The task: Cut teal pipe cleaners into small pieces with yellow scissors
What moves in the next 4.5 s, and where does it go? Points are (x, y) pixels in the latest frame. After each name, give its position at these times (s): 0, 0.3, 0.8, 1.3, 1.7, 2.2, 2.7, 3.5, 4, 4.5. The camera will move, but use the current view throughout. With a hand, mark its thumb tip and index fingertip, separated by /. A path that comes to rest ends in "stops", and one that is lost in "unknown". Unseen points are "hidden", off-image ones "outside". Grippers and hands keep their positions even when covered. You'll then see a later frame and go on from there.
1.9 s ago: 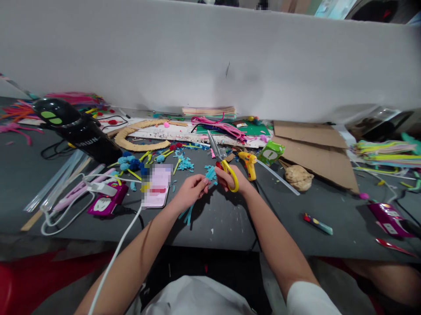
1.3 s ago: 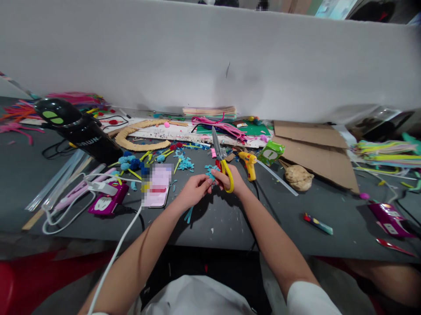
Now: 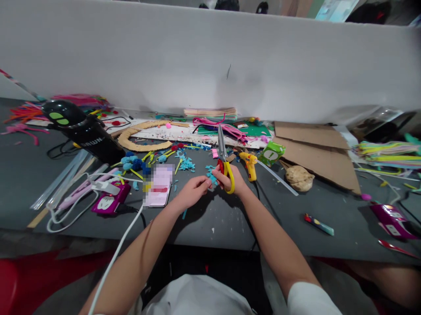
yellow-handled scissors: (224, 162) (225, 168) (224, 197) (221, 198) (221, 195) (221, 194) (220, 194) (223, 195) (221, 197) (220, 198)
bunch of teal pipe cleaners: (198, 191) (187, 178) (191, 183) (188, 186) stops
left hand: (214, 181)/(211, 190) (198, 169)/(197, 177) (203, 172)/(200, 180) (205, 177)/(201, 184) (208, 181)/(203, 184) (205, 181)/(203, 183) (205, 181)/(202, 184) (202, 174)/(198, 181) (205, 175)/(203, 182) (207, 177)/(202, 185)
right hand: (211, 172)/(216, 175) (216, 174)/(226, 181) (219, 203)/(230, 214) (213, 203)/(225, 214) (214, 198)/(226, 214) (215, 195)/(224, 211) (214, 195)/(223, 212) (220, 198)/(226, 216) (215, 202)/(224, 216) (214, 203)/(223, 217)

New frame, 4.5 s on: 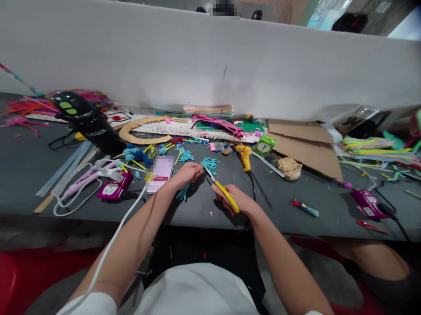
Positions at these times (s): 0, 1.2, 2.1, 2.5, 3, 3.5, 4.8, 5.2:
yellow-handled scissors: (217, 184) (215, 184) (219, 182) (228, 169) (224, 179) (220, 185) (214, 184) (213, 184)
left hand: (205, 166)/(201, 173) (203, 171)/(199, 174) (199, 173)/(198, 174) (203, 168)/(199, 175) (200, 164)/(197, 171) (199, 160)/(198, 167) unknown
right hand: (212, 187)/(220, 201) (210, 189)/(221, 200) (213, 185)/(222, 198) (221, 173)/(230, 185) (217, 184)/(227, 194) (215, 191)/(226, 201) (209, 189)/(220, 200) (209, 189)/(219, 200)

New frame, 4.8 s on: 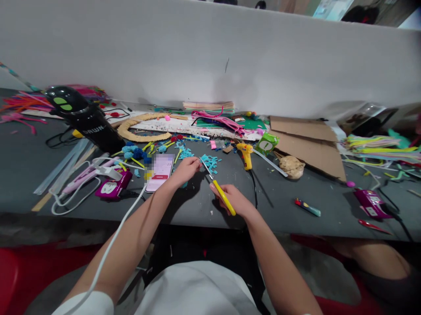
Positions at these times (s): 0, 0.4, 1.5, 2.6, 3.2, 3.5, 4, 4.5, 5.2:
yellow-handled scissors: (215, 183) (214, 183) (214, 181) (223, 183) (218, 184) (216, 183) (215, 183) (215, 182) (223, 179)
bunch of teal pipe cleaners: hidden (192, 171) (192, 173) (192, 164) (196, 166) (197, 166) (197, 168) (197, 169) (197, 164)
right hand: (210, 188)/(221, 199) (210, 188)/(220, 199) (207, 184)/(217, 198) (218, 189)/(227, 199) (212, 191)/(224, 200) (211, 189)/(222, 199) (209, 189)/(220, 201) (208, 186)/(218, 201) (219, 181)/(223, 198)

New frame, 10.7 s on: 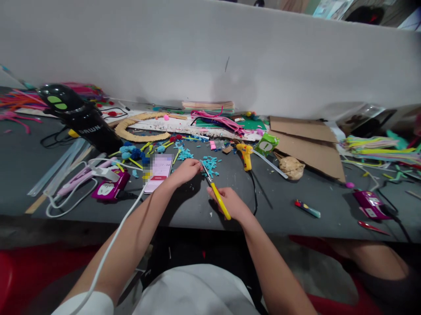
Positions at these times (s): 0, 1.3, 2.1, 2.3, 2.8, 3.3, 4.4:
bunch of teal pipe cleaners: (201, 165) (196, 158) (198, 161) (198, 162) (200, 164) (200, 165) (198, 161)
left hand: (202, 166)/(202, 172) (198, 158)/(196, 162) (198, 163)/(197, 169) (200, 165)/(199, 171) (203, 166)/(202, 172) (203, 166)/(200, 173) (201, 163)/(198, 168)

